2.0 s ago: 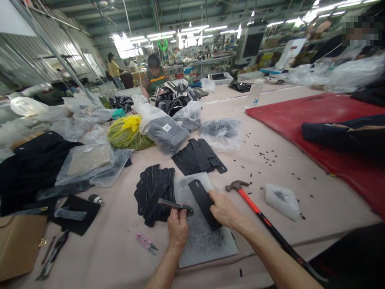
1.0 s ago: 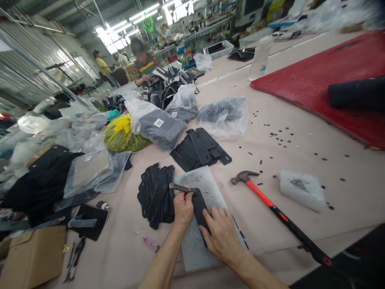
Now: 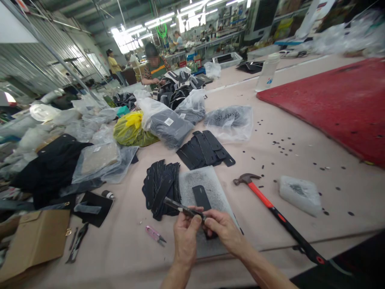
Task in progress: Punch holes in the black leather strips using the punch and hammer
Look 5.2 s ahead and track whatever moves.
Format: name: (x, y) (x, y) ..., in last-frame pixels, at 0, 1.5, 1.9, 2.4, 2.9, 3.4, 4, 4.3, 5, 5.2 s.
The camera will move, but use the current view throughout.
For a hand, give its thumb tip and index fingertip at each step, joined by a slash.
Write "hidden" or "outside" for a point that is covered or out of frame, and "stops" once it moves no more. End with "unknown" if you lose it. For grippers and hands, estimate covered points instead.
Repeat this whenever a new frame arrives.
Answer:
metal hole punch: (183, 210) (192, 196) (193, 197) (185, 188) (188, 185) (190, 185) (193, 185) stops
left hand: (198, 216)/(195, 209) (203, 204)/(204, 200) (203, 205)/(204, 201) (195, 194)/(196, 192) (196, 189)/(198, 185) stops
right hand: (205, 219)/(201, 222) (209, 204)/(206, 214) (210, 206)/(208, 216) (209, 205)/(208, 204) (209, 214)/(204, 200) (209, 214)/(205, 200) (210, 213)/(205, 199) (210, 213)/(205, 200) (211, 215)/(205, 201) (225, 209)/(220, 197)

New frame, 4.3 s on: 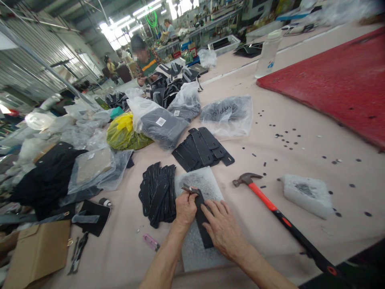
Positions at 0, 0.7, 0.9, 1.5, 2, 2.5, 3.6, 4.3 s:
metal hole punch: (190, 189) (191, 191) (189, 189) (184, 194) (190, 189) (191, 189) (193, 190) (195, 189)
red and black claw hammer: (278, 214) (278, 214) (278, 214) (278, 214) (277, 211) (271, 218) (241, 196) (241, 190)
right hand: (206, 222)/(201, 207) (207, 223)/(200, 208) (222, 217)/(216, 204) (264, 211)/(266, 200) (274, 210)/(272, 207) (257, 213)/(261, 217) (225, 199)/(236, 208) (222, 194)/(235, 201)

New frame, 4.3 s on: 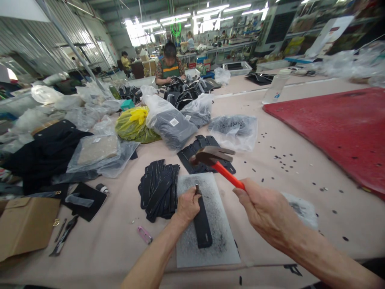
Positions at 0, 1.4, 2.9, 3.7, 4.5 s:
metal hole punch: (198, 190) (195, 191) (172, 203) (175, 201) (176, 202)
red and black claw hammer: (250, 193) (251, 210) stops
black leather strip: (202, 221) (202, 221) (203, 215) (232, 201) (220, 201)
left hand: (196, 196)/(199, 196) (196, 196)/(199, 194) (180, 207)/(184, 203) (184, 206)/(186, 202) (184, 205)/(187, 203)
right hand: (235, 193)/(244, 201) (220, 217)/(218, 200) (208, 216)/(203, 210) (241, 203)/(240, 207) (225, 191)/(222, 196)

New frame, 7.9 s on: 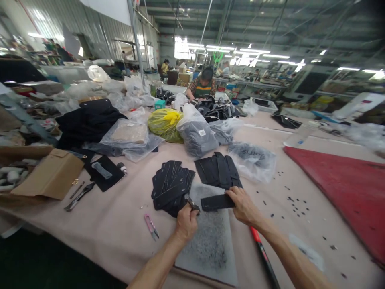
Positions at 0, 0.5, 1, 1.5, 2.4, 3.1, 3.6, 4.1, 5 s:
metal hole punch: (191, 204) (190, 202) (190, 202) (190, 201) (195, 197) (203, 196) (205, 196) (207, 198) (209, 198)
black leather strip: (220, 201) (222, 217) (222, 226) (233, 243) (206, 225) (207, 229) stops
left hand: (194, 211)/(198, 210) (195, 209)/(198, 207) (196, 209)/(198, 207) (196, 208)/(197, 207) (202, 205)/(203, 204) (210, 202)/(213, 202) stops
right hand: (237, 207)/(224, 195) (228, 232)/(229, 216) (226, 234)/(223, 232) (231, 225)/(229, 227) (203, 236)/(208, 215) (207, 253)/(211, 224) stops

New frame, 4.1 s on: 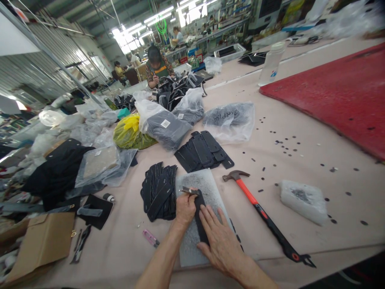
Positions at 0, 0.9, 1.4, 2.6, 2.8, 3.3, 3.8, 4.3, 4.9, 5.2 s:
red and black claw hammer: (262, 212) (262, 212) (260, 208) (251, 212) (251, 201) (248, 201) (239, 196) (244, 194) (239, 204) (239, 205)
right hand: (202, 242)/(198, 213) (202, 245)/(199, 214) (266, 218)/(268, 213) (246, 206)/(246, 215) (244, 202)/(247, 214) (238, 211)/(248, 220) (233, 207)/(243, 213) (235, 205)/(247, 211) (235, 213)/(248, 219) (239, 216)/(251, 221)

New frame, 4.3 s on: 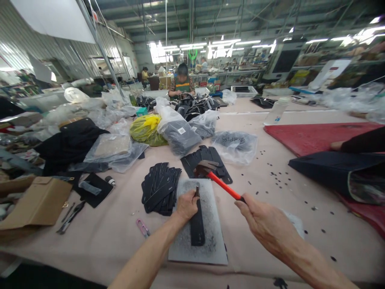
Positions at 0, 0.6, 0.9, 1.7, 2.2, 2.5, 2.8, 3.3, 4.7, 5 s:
metal hole punch: (197, 191) (197, 191) (197, 190) (196, 192) (187, 182) (185, 187) (180, 193) (185, 191) (194, 199) (198, 199)
red and black claw hammer: (242, 201) (237, 207) (238, 206) (250, 221) (253, 229) stops
black leather strip: (197, 222) (197, 222) (197, 222) (197, 222) (197, 222) (197, 222) (197, 220) (197, 196) stops
left hand: (195, 198)/(198, 198) (196, 198)/(198, 198) (195, 198)/(197, 198) (195, 197)/(197, 198) (192, 191)/(194, 193) (190, 193)/(191, 195) (186, 198)/(189, 197) (190, 198)/(193, 197) (197, 204)/(202, 203) (198, 205)/(202, 203)
right hand: (237, 204)/(244, 212) (238, 207)/(246, 216) (242, 207)/(249, 215) (248, 220)/(250, 229) (200, 231)/(196, 212) (200, 230)/(196, 212) (197, 244)/(196, 216) (200, 213)/(200, 195) (206, 215)/(203, 200) (223, 211)/(222, 200)

